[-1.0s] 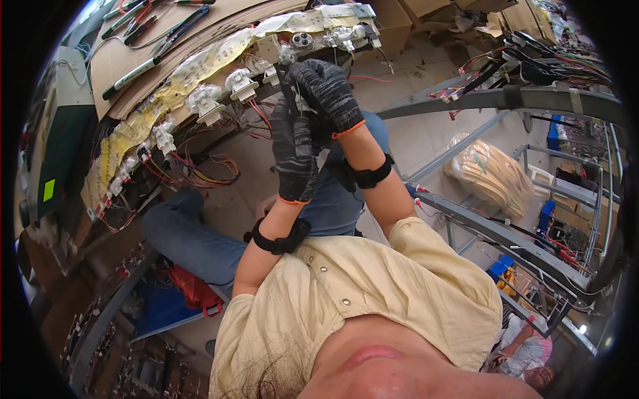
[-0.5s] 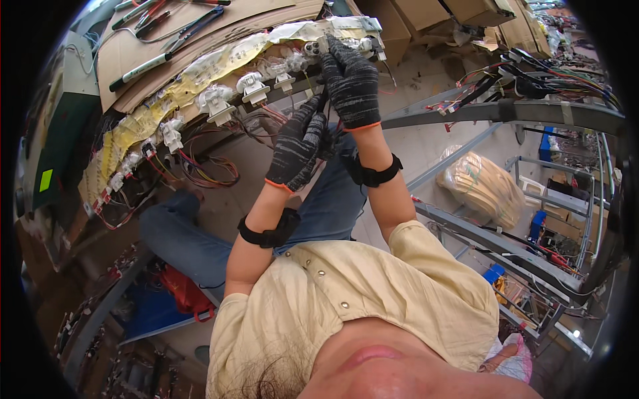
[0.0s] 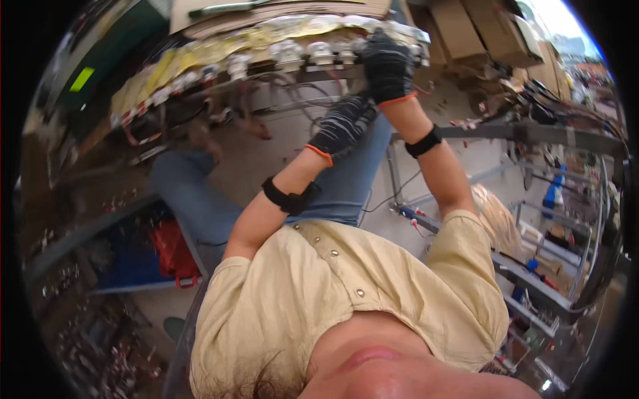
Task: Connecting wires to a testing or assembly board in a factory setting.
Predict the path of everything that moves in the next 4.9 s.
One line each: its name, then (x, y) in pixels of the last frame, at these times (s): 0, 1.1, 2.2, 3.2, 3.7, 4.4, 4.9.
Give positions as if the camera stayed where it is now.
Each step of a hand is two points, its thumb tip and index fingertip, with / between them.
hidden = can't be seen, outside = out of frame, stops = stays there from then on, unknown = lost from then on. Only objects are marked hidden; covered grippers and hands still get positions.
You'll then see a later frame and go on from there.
multicolored wire harness: (250, 115) (261, 130) (261, 114) (244, 111) (254, 108) (249, 109) (247, 109)
left hand: (364, 110)/(366, 92) (203, 96)/(200, 96) (196, 131)/(195, 138) (144, 164)/(149, 151) (147, 144)/(137, 143) (138, 135)/(133, 134) (161, 117)/(167, 110)
right hand: (367, 46)/(371, 39) (384, 44)/(386, 34) (387, 46)/(389, 33) (171, 119)/(172, 113) (180, 125)/(177, 112) (174, 129)/(169, 112) (168, 123)/(163, 112)

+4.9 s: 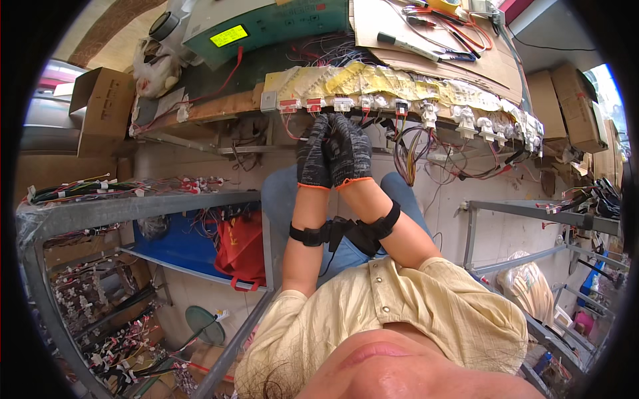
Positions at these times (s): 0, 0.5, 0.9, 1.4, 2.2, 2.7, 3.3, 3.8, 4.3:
multicolored wire harness: (409, 152) (409, 152) (410, 152) (416, 154) (422, 170) (422, 170) (431, 155) (422, 155) (375, 217)
white marker with dark cap: (407, 46) (407, 46) (407, 46) (407, 46) (452, 138) (431, 83) (442, 76) stops
left hand: (320, 122)/(327, 119) (317, 121)/(318, 114) (317, 121)/(318, 113) (324, 142)/(318, 126) (429, 161)/(427, 147) (389, 162)/(388, 152) (395, 70)/(388, 46) (383, 139)/(374, 126) (305, 266)/(309, 260)
right hand: (325, 132)/(323, 119) (326, 132)/(324, 123) (327, 125)/(322, 121) (334, 139)/(333, 127) (444, 129)/(435, 127) (403, 93)/(417, 94) (396, 132)/(392, 135) (368, 152)/(372, 146) (509, 147)/(516, 133)

